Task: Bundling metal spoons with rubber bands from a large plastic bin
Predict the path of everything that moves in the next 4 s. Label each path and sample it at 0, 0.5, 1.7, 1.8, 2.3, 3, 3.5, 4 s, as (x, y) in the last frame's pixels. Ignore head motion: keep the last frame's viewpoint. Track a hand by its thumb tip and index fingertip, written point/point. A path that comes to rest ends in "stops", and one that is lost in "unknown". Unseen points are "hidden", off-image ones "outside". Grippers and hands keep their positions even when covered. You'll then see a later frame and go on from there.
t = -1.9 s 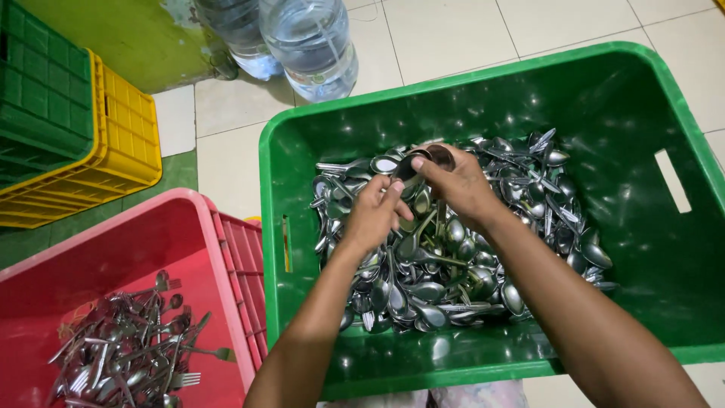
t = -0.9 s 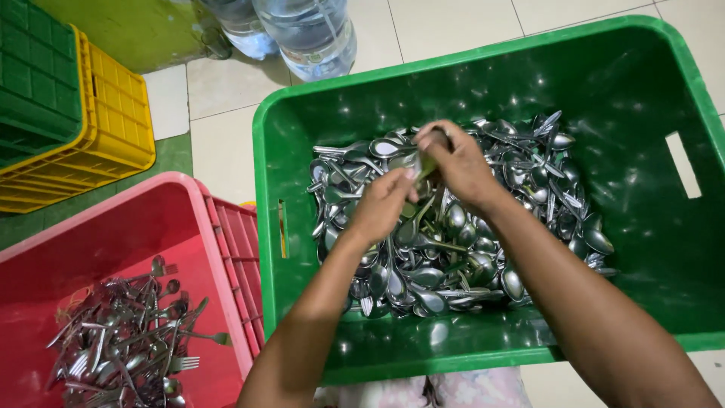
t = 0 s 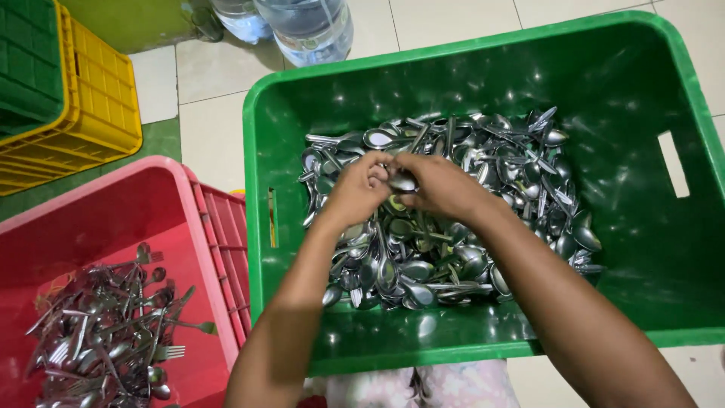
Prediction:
bunch of metal spoons: (403, 181) (407, 163) (433, 146) (432, 144) (440, 130) (448, 145) (454, 132) (445, 133)
metal soup spoon: hidden hidden hidden (391, 178) (394, 134) (398, 135) (406, 140) (407, 126)
left hand: (384, 190)/(394, 162) (365, 200)/(373, 172) (372, 205)/(366, 207) (373, 197)/(364, 200) (393, 160)/(384, 177) (394, 160)/(386, 171) (388, 154)/(399, 169) (399, 150)/(398, 158)
right hand: (406, 203)/(396, 176) (405, 179)/(393, 156) (422, 152)/(426, 140) (411, 149)/(420, 139) (449, 107)/(445, 95) (438, 116)/(438, 106) (462, 88)/(465, 81) (417, 123)/(430, 112)

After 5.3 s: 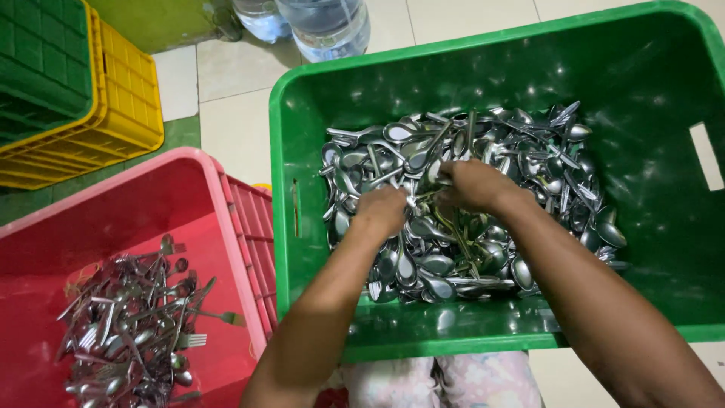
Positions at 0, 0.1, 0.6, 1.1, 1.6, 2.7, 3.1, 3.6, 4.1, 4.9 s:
bunch of metal spoons: (444, 187) (450, 192) (442, 163) (474, 141) (477, 125) (486, 124) (484, 125) (425, 214) (411, 216) (455, 141)
metal soup spoon: hidden hidden (415, 220) (400, 118) (432, 127) hidden hidden hidden hidden hidden
left hand: (400, 211)/(403, 200) (396, 215)/(401, 199) (397, 196)/(390, 200) (356, 124)/(353, 130) (393, 138)/(389, 146) (429, 153)/(434, 166) (375, 200)/(361, 192) (380, 199)/(368, 178) (356, 158)/(366, 152) (410, 149)/(413, 141)
right hand: (443, 198)/(443, 186) (450, 203)/(449, 195) (436, 174)/(437, 160) (447, 121)/(453, 117) (454, 104)/(462, 97) (528, 81)/(494, 81) (495, 96)/(499, 85) (425, 225)/(413, 211) (426, 224)/(411, 205) (424, 150)/(431, 135)

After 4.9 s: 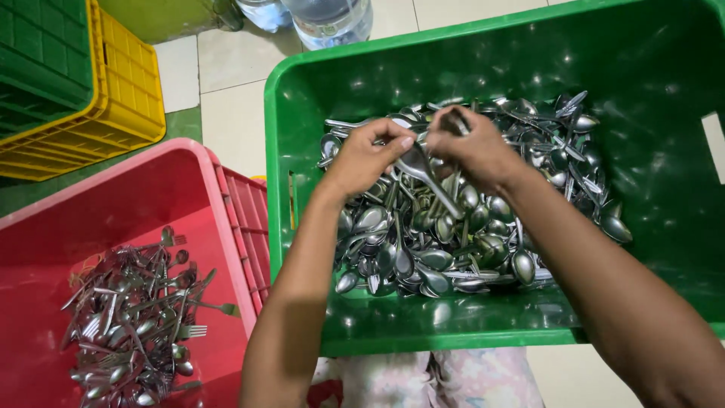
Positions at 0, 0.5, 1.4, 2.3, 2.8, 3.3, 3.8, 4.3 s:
bunch of metal spoons: (453, 134) (475, 129) (442, 148) (468, 122) (443, 147) (441, 156) (456, 134) (470, 119)
left hand: (408, 142)/(411, 135) (380, 209)/(363, 209) (373, 163)/(357, 176) (350, 159)/(350, 149) (381, 160)/(376, 148) (330, 169)/(332, 170) (372, 115)/(366, 112) (439, 182)/(437, 182)
right hand: (422, 143)/(430, 128) (469, 108)/(465, 82) (432, 147)/(416, 118) (442, 129)/(434, 113) (429, 161)/(422, 140) (416, 172)/(412, 149) (425, 116)/(435, 114) (462, 109)/(469, 86)

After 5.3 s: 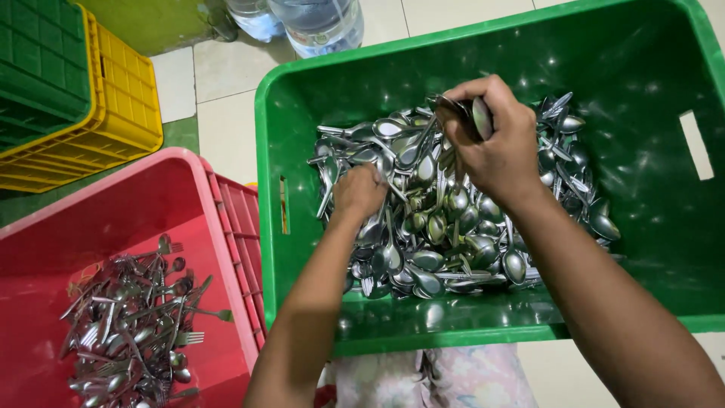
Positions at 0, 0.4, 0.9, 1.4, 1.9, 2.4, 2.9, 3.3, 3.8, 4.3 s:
bunch of metal spoons: (470, 122) (454, 128) (442, 128) (520, 90) (499, 113) (458, 135) (506, 107) (443, 138) (448, 135) (587, 114)
left hand: (381, 186)/(375, 186) (397, 148)/(388, 146) (419, 164)/(410, 159) (396, 175)/(384, 149) (376, 122)/(382, 115) (421, 116)/(422, 107) (427, 178)/(411, 157) (407, 157)/(407, 158) (407, 159)/(409, 162) (456, 209)/(457, 197)
right hand: (445, 122)/(454, 100) (430, 123)/(429, 93) (425, 126)/(429, 102) (532, 63)/(526, 57) (495, 83)/(487, 48) (429, 140)/(438, 108) (503, 91)/(510, 52) (443, 158)/(430, 123) (439, 144)/(429, 119) (549, 87)/(579, 22)

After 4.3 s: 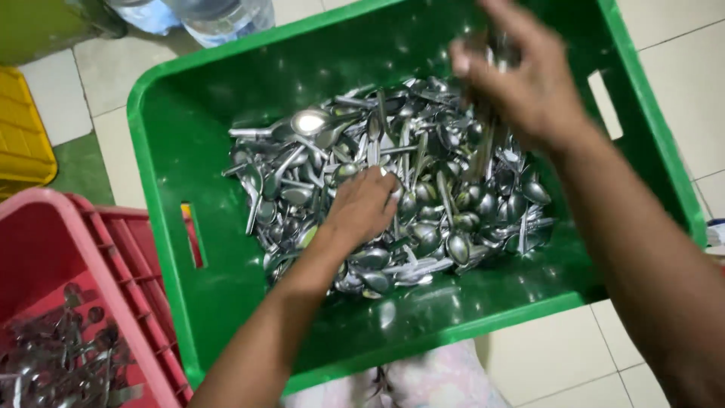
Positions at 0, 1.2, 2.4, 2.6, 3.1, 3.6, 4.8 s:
bunch of metal spoons: (493, 91) (478, 122) (446, 118) (447, 134) (452, 127) (473, 115) (471, 113)
metal soup spoon: hidden hidden (384, 167) (403, 176) (446, 146) hidden hidden
left hand: (391, 200)/(390, 187) (321, 121)/(307, 106) (400, 144)/(375, 137) (422, 120)/(403, 141) (431, 89)/(425, 84) (345, 118)/(331, 107) (374, 118)/(360, 103)
right hand: (450, 65)/outside (466, 102)/(451, 72) (416, 153)/(418, 113) (418, 148)/(420, 120) (420, 135)/(420, 99) (448, 101)/(444, 73) (440, 110)/(435, 85)

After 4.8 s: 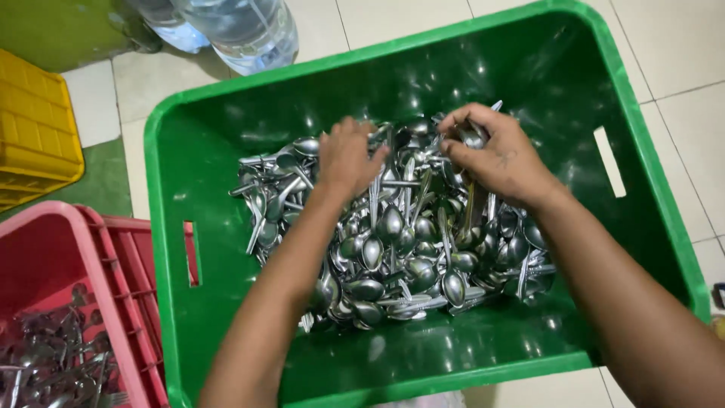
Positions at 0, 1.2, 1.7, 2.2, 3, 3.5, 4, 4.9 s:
bunch of metal spoons: (473, 159) (522, 122) (509, 145) (494, 148) (446, 183) (448, 188) (431, 190) (320, 270)
left hand: (383, 151)/(371, 136) (395, 106)/(408, 87) (370, 124)/(373, 127) (452, 115)/(460, 103) (278, 265)/(265, 266) (315, 271)/(276, 252) (256, 239)/(257, 221) (236, 325)/(209, 270)
right hand: (443, 153)/(439, 130) (531, 107)/(539, 64) (504, 126)/(499, 85) (477, 130)/(487, 107) (442, 197)/(423, 161) (443, 199)/(436, 185) (409, 218)/(403, 178) (304, 242)/(289, 235)

